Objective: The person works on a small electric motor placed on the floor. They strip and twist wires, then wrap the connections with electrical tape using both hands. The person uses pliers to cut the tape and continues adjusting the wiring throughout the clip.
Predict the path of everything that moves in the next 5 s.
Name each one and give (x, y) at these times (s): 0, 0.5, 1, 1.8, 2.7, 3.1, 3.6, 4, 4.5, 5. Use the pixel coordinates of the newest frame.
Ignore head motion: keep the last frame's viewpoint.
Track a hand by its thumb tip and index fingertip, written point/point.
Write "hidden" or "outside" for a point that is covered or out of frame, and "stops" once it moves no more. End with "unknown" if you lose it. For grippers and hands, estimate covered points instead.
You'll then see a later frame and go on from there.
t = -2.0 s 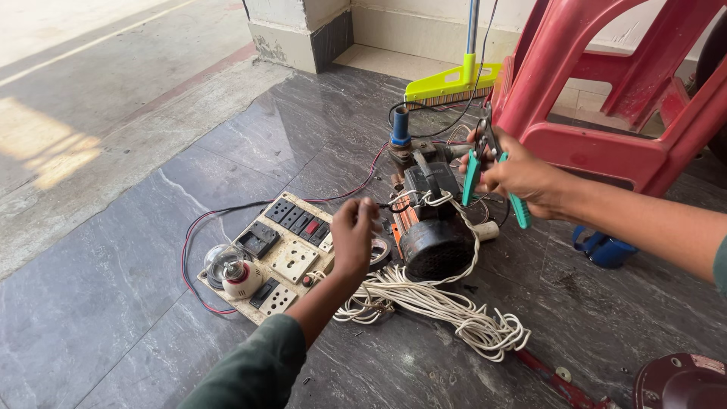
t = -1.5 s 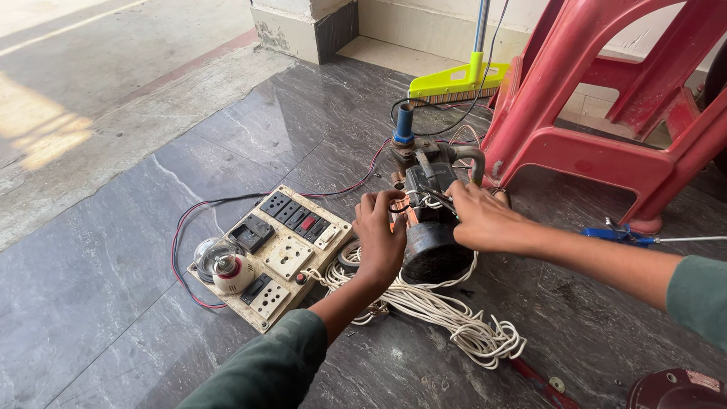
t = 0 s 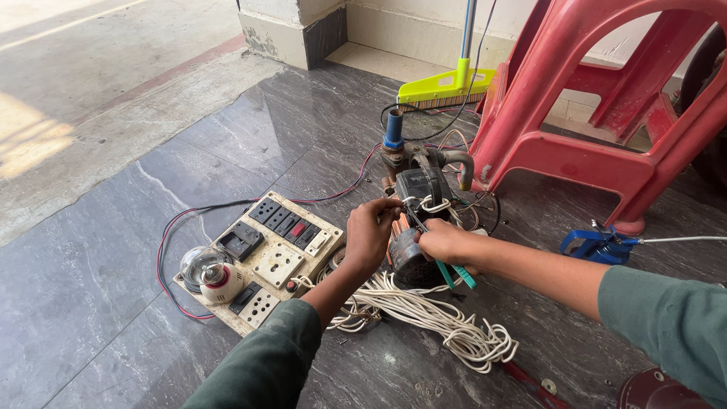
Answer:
teal-handled wire stripper pliers: (437, 252) (430, 249) (432, 250) (443, 252) (499, 196) (465, 249) (458, 243) (450, 246) (453, 238) (478, 223)
white electrical wire: (429, 204) (427, 206) (428, 206) (430, 207) (437, 199) stops
left hand: (397, 209)/(398, 203) (395, 209)/(396, 206) (394, 209)/(394, 206) (403, 214)/(398, 210) (420, 210)/(405, 214) (413, 205)/(414, 209) (414, 201)/(415, 203) (410, 202)/(412, 208) (417, 212)/(409, 210) (421, 200)/(402, 215)
right hand: (425, 244)/(418, 243) (414, 248)/(412, 240) (414, 247)/(418, 243) (417, 246)/(421, 242) (484, 197)/(478, 175) (456, 256)/(442, 240) (444, 246)/(435, 235) (432, 241)/(431, 238) (431, 249)/(440, 242) (472, 213)/(464, 197)

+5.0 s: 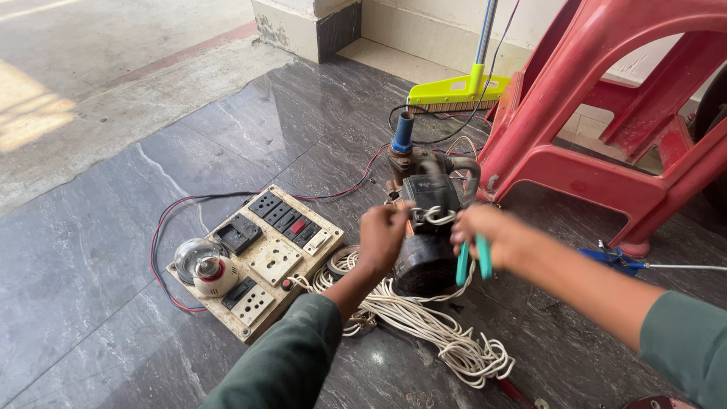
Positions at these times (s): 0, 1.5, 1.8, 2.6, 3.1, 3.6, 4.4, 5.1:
teal-handled wire stripper pliers: (474, 244) (453, 266) (443, 264) (440, 264) (461, 257) (492, 218) (443, 260) (444, 256)
left hand: (418, 216)/(398, 229) (401, 216)/(410, 229) (402, 216)/(407, 226) (401, 219)/(400, 228) (433, 235)/(399, 232) (412, 213)/(401, 228) (407, 224)/(398, 224) (411, 224)/(404, 222)
right hand: (468, 234)/(461, 217) (447, 264)/(439, 246) (435, 261)/(430, 245) (418, 262)/(429, 257) (445, 252)/(431, 242) (473, 220)/(470, 211) (430, 253)/(424, 237) (431, 250)/(437, 229)

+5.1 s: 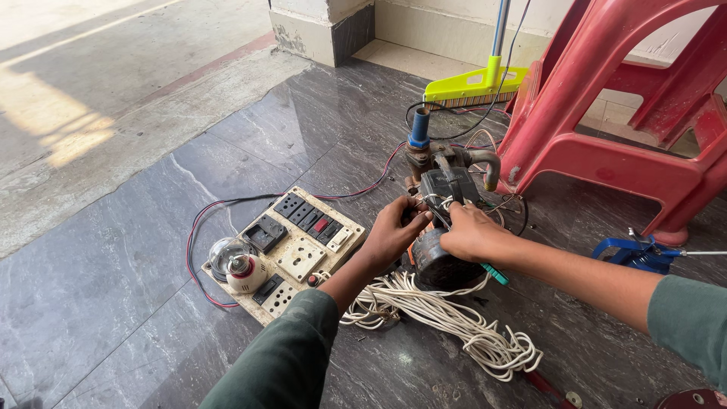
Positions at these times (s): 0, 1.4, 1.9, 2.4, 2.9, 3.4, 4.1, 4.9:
teal-handled wire stripper pliers: (463, 244) (463, 243) (462, 245) (457, 251) (456, 256) (455, 252) (474, 243) (478, 239)
left hand: (430, 213)/(422, 212) (426, 219)/(424, 210) (426, 217)/(427, 204) (414, 214)/(418, 203) (412, 206)/(416, 208) (410, 205)/(417, 209) (442, 216)/(415, 215) (443, 213)/(421, 217)
right hand: (450, 238)/(456, 219) (449, 242)/(451, 226) (449, 244)/(451, 225) (439, 249)/(446, 230) (439, 250)/(450, 225) (436, 248)/(438, 241) (450, 232)/(448, 229) (461, 242)/(455, 236)

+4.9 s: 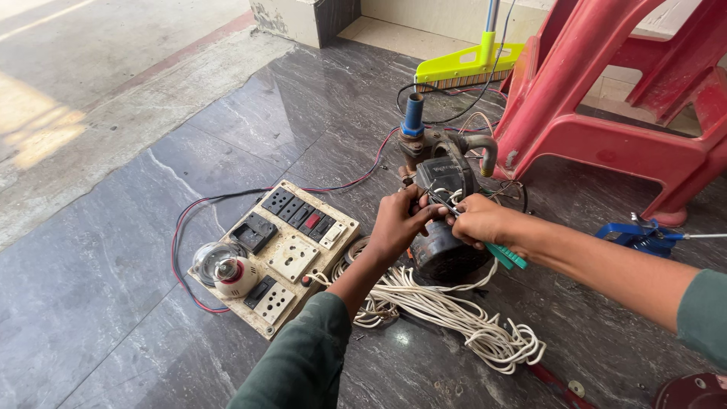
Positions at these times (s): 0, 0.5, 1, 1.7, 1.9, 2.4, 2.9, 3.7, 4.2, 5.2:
teal-handled wire stripper pliers: (479, 233) (553, 171) (564, 251) (520, 276) stops
white electrical wire: (452, 197) (452, 199) (459, 199) (431, 191) (428, 189) (439, 194) (435, 193) (468, 195) (489, 193) (494, 191)
left hand: (442, 208)/(419, 213) (431, 201)/(399, 218) (426, 193)/(422, 211) (409, 185)/(425, 203) (419, 187)/(423, 208) (419, 188)/(425, 207) (424, 195)/(423, 198) (443, 189)/(440, 185) (465, 186)/(465, 184) (478, 187)/(481, 182)
right hand: (461, 237)/(455, 230) (537, 168)/(542, 157) (544, 245)/(551, 245) (429, 188)/(422, 171) (423, 187)/(418, 179) (447, 178)/(447, 187) (441, 225)/(438, 201) (481, 176)/(484, 190) (502, 183)/(497, 187) (507, 184)/(504, 176)

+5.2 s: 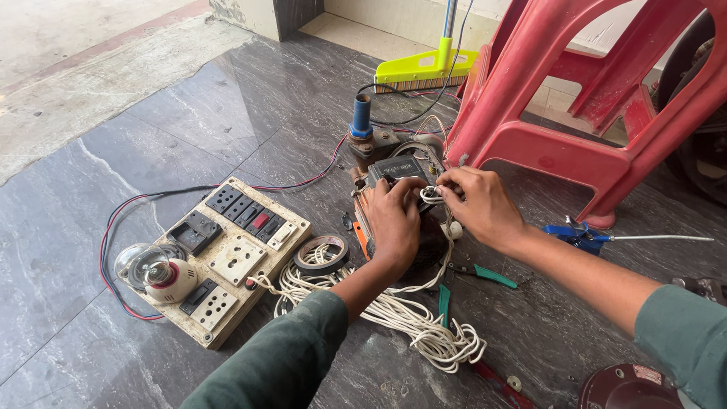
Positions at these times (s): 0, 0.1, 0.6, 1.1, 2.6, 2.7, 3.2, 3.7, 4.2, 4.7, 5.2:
white electrical wire: (431, 194) (431, 195) (424, 198) (422, 198) (426, 193) (425, 192) (424, 191) (419, 185) (424, 185) (421, 181) (417, 186)
right hand: (441, 188)/(440, 181) (442, 190)/(440, 183) (427, 195)/(425, 193) (431, 196)/(422, 192) (431, 193)/(432, 178) (428, 193)/(430, 182) (425, 190)/(435, 186) (423, 184)/(436, 190) (425, 185)/(424, 201) (446, 193)/(440, 189) (425, 187)/(433, 183)

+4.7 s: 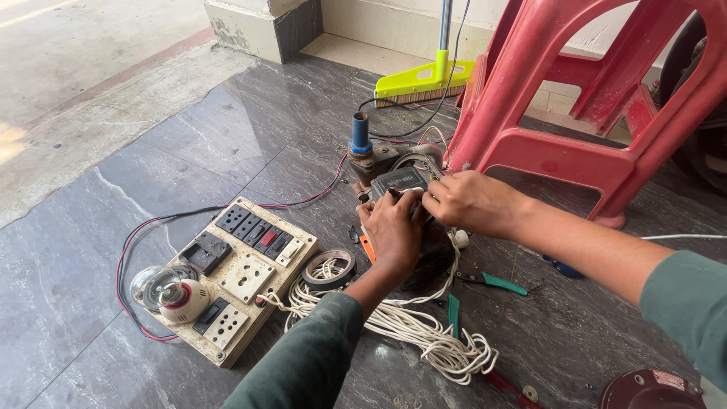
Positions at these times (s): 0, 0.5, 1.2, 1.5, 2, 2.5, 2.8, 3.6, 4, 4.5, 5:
white electrical wire: (421, 192) (418, 197) (419, 191) (417, 191) (418, 193) (431, 206) (423, 204) (406, 197) (414, 202) (412, 208) (416, 199)
left hand: (423, 206)/(420, 196) (423, 208)/(416, 197) (422, 205)/(412, 202) (421, 204)/(410, 202) (418, 207)/(417, 199) (415, 207)/(416, 198) (409, 201)/(410, 197) (415, 226)/(401, 198) (419, 229)/(413, 201) (411, 216)/(404, 204) (409, 208)/(405, 201)
right hand: (446, 203)/(440, 199) (425, 198)/(433, 194) (440, 201)/(437, 198) (438, 199)/(436, 194) (428, 196)/(441, 198) (447, 206)/(432, 190) (425, 200)/(422, 192) (424, 204)/(424, 195) (432, 212)/(431, 205) (439, 230)/(426, 213) (428, 212)/(428, 195)

